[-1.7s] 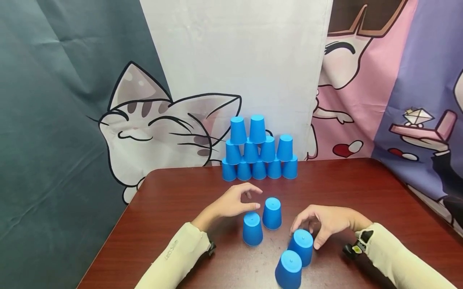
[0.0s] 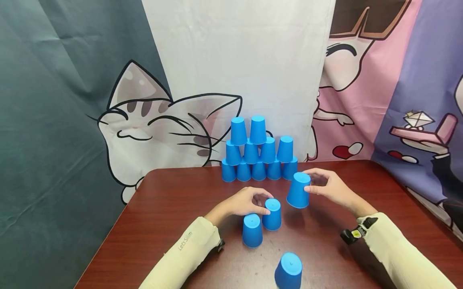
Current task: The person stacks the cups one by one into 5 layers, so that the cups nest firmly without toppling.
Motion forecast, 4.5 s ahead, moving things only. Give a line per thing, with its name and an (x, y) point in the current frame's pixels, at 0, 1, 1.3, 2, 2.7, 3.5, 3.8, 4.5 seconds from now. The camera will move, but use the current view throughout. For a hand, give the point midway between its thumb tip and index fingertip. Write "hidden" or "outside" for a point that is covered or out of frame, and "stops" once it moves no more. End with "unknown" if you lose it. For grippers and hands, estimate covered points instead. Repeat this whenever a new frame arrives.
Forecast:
blue plastic cup: (272, 214) (272, 214) (272, 214) (272, 214) (272, 213) (273, 215) (272, 213) (261, 187)
blue plastic cup: (299, 190) (291, 143) (286, 133) (279, 129) stops
left hand: (271, 207) (271, 207) (272, 208) (271, 207) (271, 207) (275, 209) (273, 207) (259, 178)
right hand: (304, 181) (297, 133) (291, 124) (283, 120) (288, 123) (287, 165) (283, 171) (281, 178)

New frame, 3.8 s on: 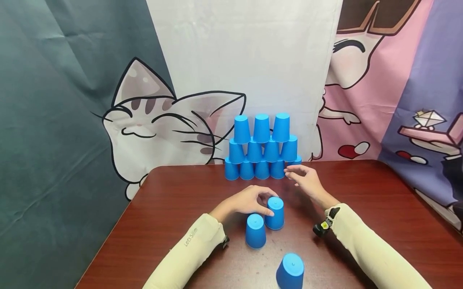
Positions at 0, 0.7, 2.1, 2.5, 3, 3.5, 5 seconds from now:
blue plastic cup: (275, 213) (264, 186) (250, 120) (252, 106) stops
left hand: (276, 207) (261, 178) (248, 109) (247, 95) (248, 93) (246, 95) (251, 153)
right hand: (287, 170) (285, 177) (286, 190) (286, 191) (287, 190) (288, 190) (291, 192)

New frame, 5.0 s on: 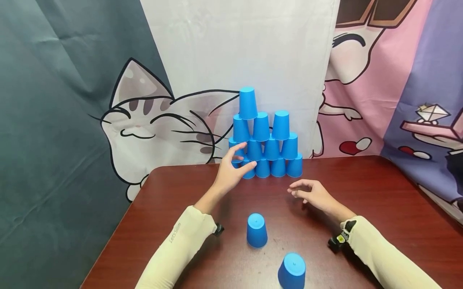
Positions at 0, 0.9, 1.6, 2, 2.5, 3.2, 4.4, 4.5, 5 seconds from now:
blue plastic cup: (257, 230) (257, 230) (257, 229) (257, 229) (258, 217) (251, 199) stops
blue plastic cup: (292, 271) (292, 271) (292, 271) (292, 271) (290, 272) (281, 241) (296, 144) (295, 141) (292, 124)
left hand: (250, 152) (260, 191) (257, 222) (259, 224) (259, 214) (252, 194) stops
right hand: (291, 191) (292, 195) (297, 241) (295, 263) (291, 269) (282, 237) (301, 139) (300, 134) (296, 117)

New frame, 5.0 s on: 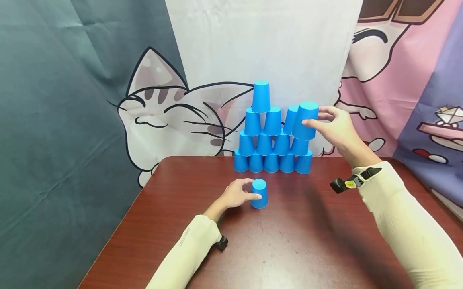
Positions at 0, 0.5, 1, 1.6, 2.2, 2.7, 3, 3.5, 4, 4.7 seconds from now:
blue plastic cup: (259, 193) (260, 193) (260, 194) (259, 193) (259, 194) (259, 192) (258, 185) (262, 170) (263, 145) (267, 91)
blue plastic cup: (305, 120) (301, 105) (292, 96) (287, 94) stops
left hand: (259, 190) (259, 190) (259, 190) (259, 190) (259, 191) (258, 191) (258, 183) (259, 168) (260, 142) (264, 86)
right hand: (311, 113) (307, 99) (298, 89) (291, 87) (293, 92) (310, 114) (312, 132) (312, 149) (309, 155) (308, 160)

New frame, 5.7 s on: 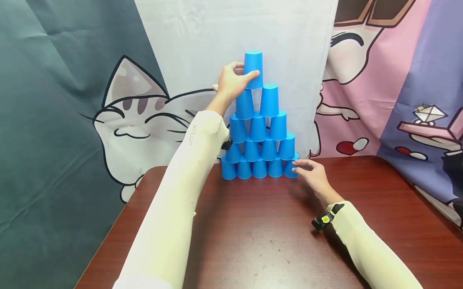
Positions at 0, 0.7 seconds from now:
left hand: (251, 67) (238, 74)

